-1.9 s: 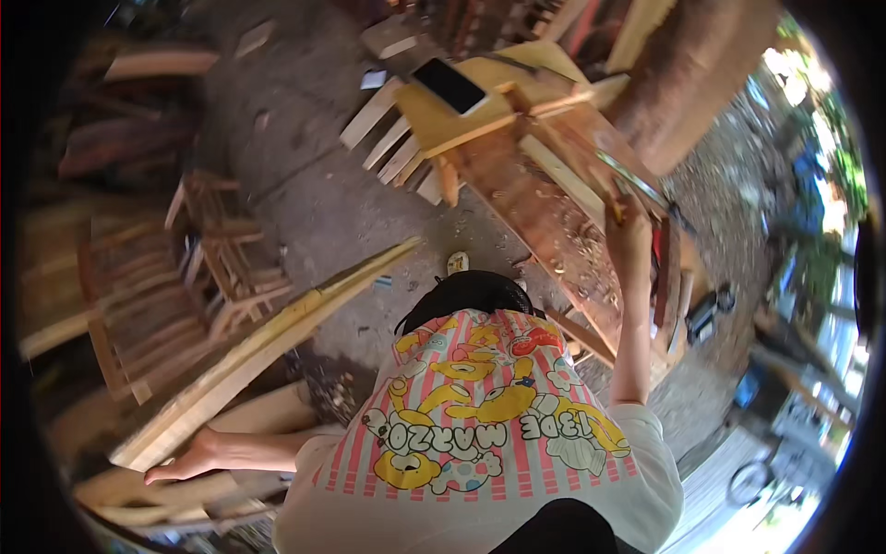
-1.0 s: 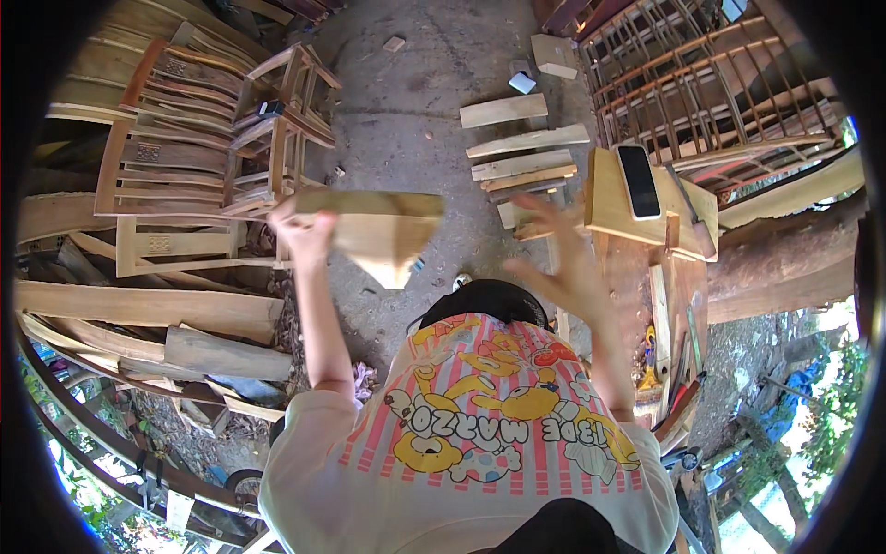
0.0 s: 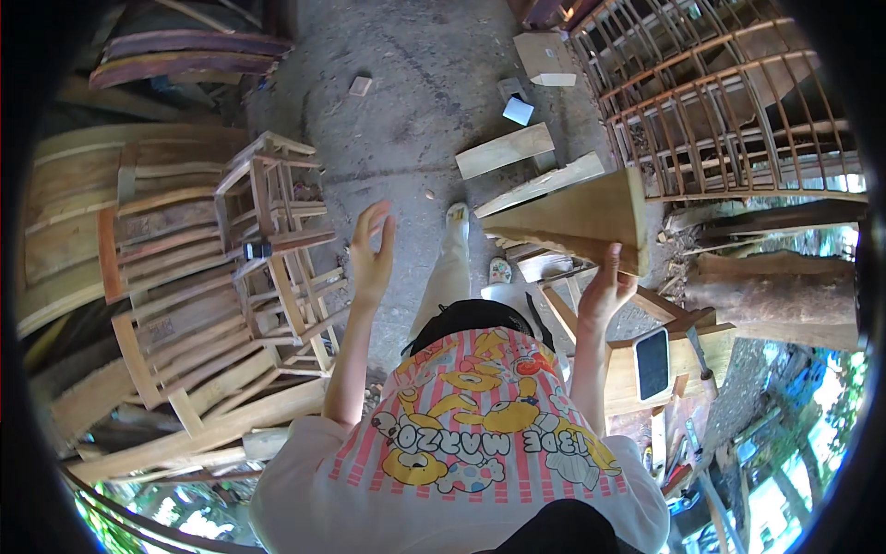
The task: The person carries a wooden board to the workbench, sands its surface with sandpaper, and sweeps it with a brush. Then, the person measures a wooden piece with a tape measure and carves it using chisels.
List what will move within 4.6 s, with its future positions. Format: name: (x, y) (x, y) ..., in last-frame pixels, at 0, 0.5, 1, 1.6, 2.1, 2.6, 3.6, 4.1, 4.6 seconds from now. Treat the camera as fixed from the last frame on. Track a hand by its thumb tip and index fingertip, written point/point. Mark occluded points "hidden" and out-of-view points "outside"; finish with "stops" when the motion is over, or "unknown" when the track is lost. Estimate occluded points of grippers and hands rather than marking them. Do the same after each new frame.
long thick wooden plank: (574, 219) (545, 140) (524, 153) (530, 166) stops
tapered wooden plank: (543, 184) (543, 184) (543, 184) (543, 184) (543, 184) (543, 184) (541, 189) (578, 157) (525, 172)
left hand: (393, 223)/(385, 205) (414, 193)/(413, 184) (490, 233)/(493, 227) (519, 236)/(517, 233) (521, 227)/(518, 225) (527, 233)/(524, 230) (528, 237)/(526, 237) (535, 226)/(533, 233) (489, 188)/(507, 198)
right hand: (614, 249)/(618, 239) (588, 183)/(590, 180) (565, 169)/(571, 167) (598, 165)/(598, 167) (604, 165)/(602, 165) (603, 163)/(600, 162) (589, 197)/(593, 197) (623, 195)/(638, 193) (540, 199)/(539, 190)

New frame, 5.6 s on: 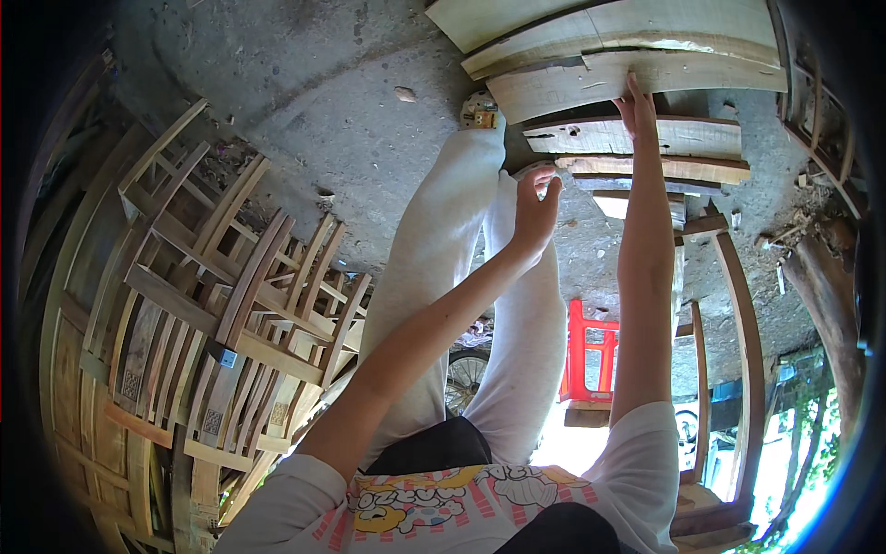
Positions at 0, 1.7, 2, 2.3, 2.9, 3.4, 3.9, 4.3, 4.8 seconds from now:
tapered wooden plank: (623, 76) (608, 457) stops
wide flat wooden board: (505, 14) outside (464, 56) (392, 401) outside (515, 516) (583, 508) (629, 488) (641, 493)
left hand: (558, 179)/(551, 170) (475, 118)/(495, 114) (430, 164)/(459, 151) (320, 309)/(369, 257) outside outside/(522, 553) outside/(566, 553) (607, 545)/(615, 530) (636, 507)/(647, 485)
right hand: (627, 74)/(633, 64) outside (524, 114)/(510, 97) (373, 550)/outside outside (510, 499)/(514, 494) (545, 500)/(553, 495) (545, 478)/(551, 473) (620, 500)/(625, 496)

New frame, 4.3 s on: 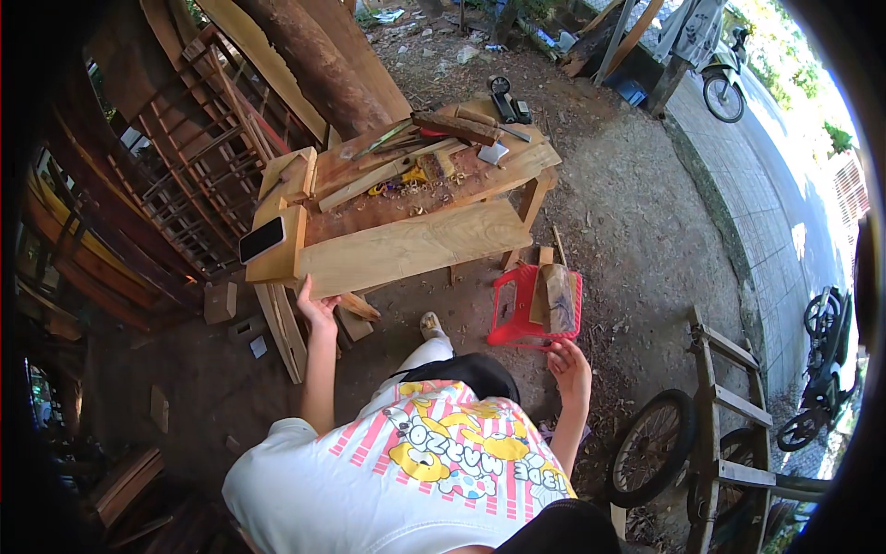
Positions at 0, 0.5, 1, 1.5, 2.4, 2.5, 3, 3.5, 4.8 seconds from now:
wide flat wooden board: (413, 247) (414, 229) (419, 225) (421, 223) (418, 216) stops
folded blue sandpaper: (493, 154) (493, 154) (493, 154) (514, 158) (381, 218) (365, 223) (346, 238) (395, 213) (367, 221)
left hand: (306, 274)/(320, 272) (328, 266)/(338, 265) (337, 259)/(364, 265) (369, 249)/(392, 257) (395, 247)/(394, 223) (399, 246)/(387, 226) (372, 257)/(363, 240) (412, 242)/(409, 225) (403, 243)/(393, 224)
right hand: (577, 348)/(564, 341) (522, 202)/(513, 202) (481, 180)/(485, 176) (519, 156)/(528, 161) (507, 192)/(499, 183) (511, 182)/(504, 174) (508, 188)/(498, 176) (507, 190)/(502, 171) (506, 186)/(497, 168)

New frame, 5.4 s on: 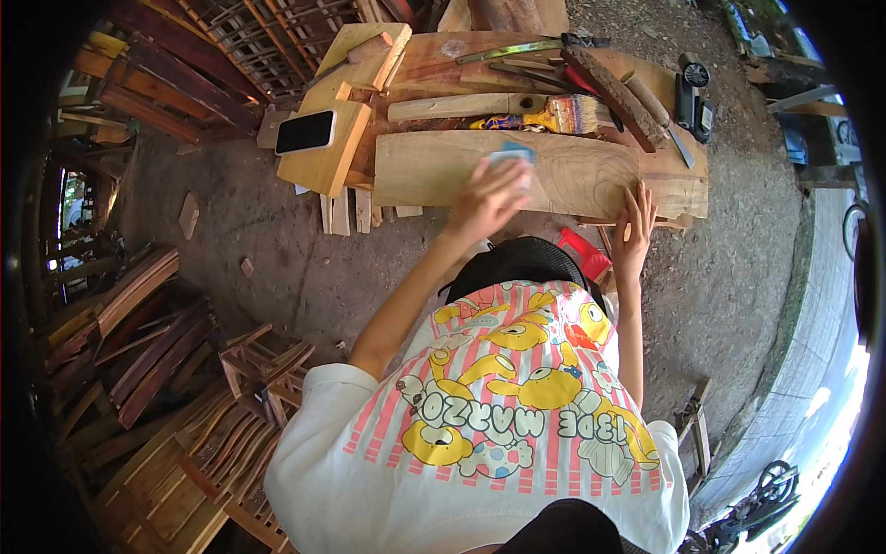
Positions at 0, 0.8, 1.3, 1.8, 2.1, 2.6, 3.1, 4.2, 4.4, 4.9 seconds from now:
folded blue sandpaper: (514, 159) (393, 141) (449, 141) (529, 157) (389, 137) (394, 137) (449, 144) (543, 170) (456, 135) (561, 169)
left hand: (518, 199)/(519, 168) (430, 161)/(414, 140) (471, 171)/(458, 144) (535, 197)/(534, 165) (426, 156)/(415, 136) (426, 155)/(417, 135) (470, 175)/(464, 151) (549, 217)/(555, 187) (473, 171)/(469, 147) (517, 202)/(527, 190)
right hand: (626, 212)/(629, 189) (626, 213)/(629, 190) (622, 220)/(628, 193) (622, 216)/(627, 191) (621, 217)/(628, 192) (621, 219)/(628, 191) (625, 216)/(629, 191) (617, 208)/(619, 190) (615, 208)/(616, 194) (543, 206)/(545, 173)

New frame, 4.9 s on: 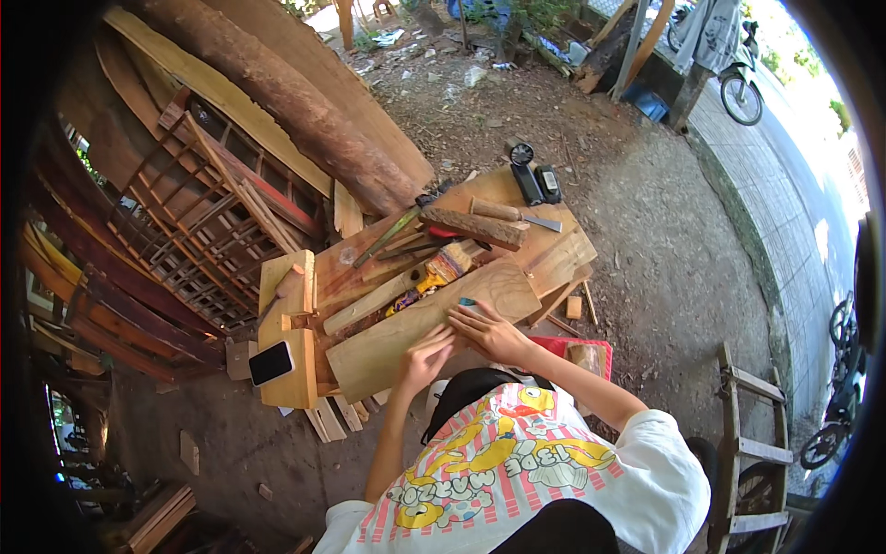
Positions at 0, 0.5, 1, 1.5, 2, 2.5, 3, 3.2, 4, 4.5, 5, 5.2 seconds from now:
folded blue sandpaper: (465, 307) (452, 310) (455, 307) (479, 301) (490, 301) (497, 294) (450, 316) (499, 302) (416, 322) (507, 292) (516, 292) (543, 279)
left hand: (448, 351)/(450, 337) (395, 339)/(375, 319) (395, 339)/(377, 319) (393, 338)/(376, 319) (498, 407)/(499, 387) (489, 401)/(488, 377) (359, 338)/(337, 328) (360, 337)/(337, 327) (359, 336)/(335, 325) (388, 386)/(365, 354) (336, 378)/(327, 369) (341, 362)/(326, 358)
right hand: (468, 343)/(455, 318) (444, 350)/(439, 315) (453, 338)/(444, 312) (467, 331)/(460, 309) (495, 312)/(487, 290) (503, 306)/(497, 282) (474, 339)/(458, 316) (492, 330)/(486, 301) (435, 347)/(409, 332) (524, 316)/(508, 290) (546, 296)/(531, 285) (549, 283)/(544, 269)

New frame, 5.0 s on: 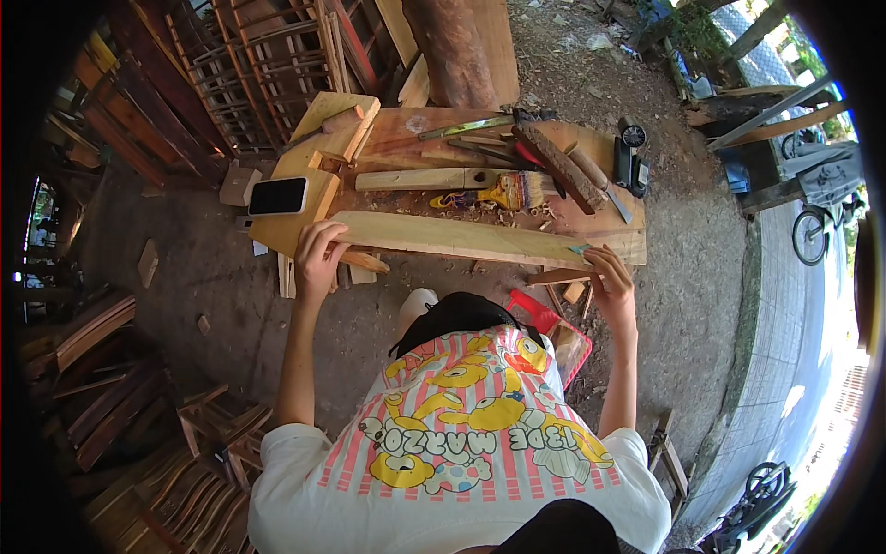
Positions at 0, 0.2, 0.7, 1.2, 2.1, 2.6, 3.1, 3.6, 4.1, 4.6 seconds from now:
wide flat wooden board: (464, 238) (473, 239) (492, 214) (480, 209) (487, 219) (487, 219) (487, 219) hidden hidden hidden
folded blue sandpaper: (583, 252) (610, 256) (631, 213) (553, 203) (538, 220) (538, 220) (538, 220) hidden hidden hidden
black plastic lens cover: (638, 175) (638, 175) (638, 175) (638, 175) (641, 176) (650, 153) (500, 272) hidden hidden hidden
left hand: (345, 241)/(342, 227) (361, 227)/(349, 215) (383, 184)/(375, 176) (393, 172)/(382, 164) (435, 231)/(425, 203) (471, 233)/(469, 198) (477, 340)/(457, 208) (363, 268)/(315, 225) (290, 238)/(252, 216) (262, 247)/(228, 237)
right hand: (593, 271)/(589, 253) (601, 262)/(605, 247) (634, 231)/(640, 219) (523, 218)/(518, 199) (645, 168)/(661, 174) (665, 157)/(636, 150) (637, 245)/(539, 200) (540, 267)/(474, 181) (473, 186)/(443, 139) (465, 156)/(450, 134)

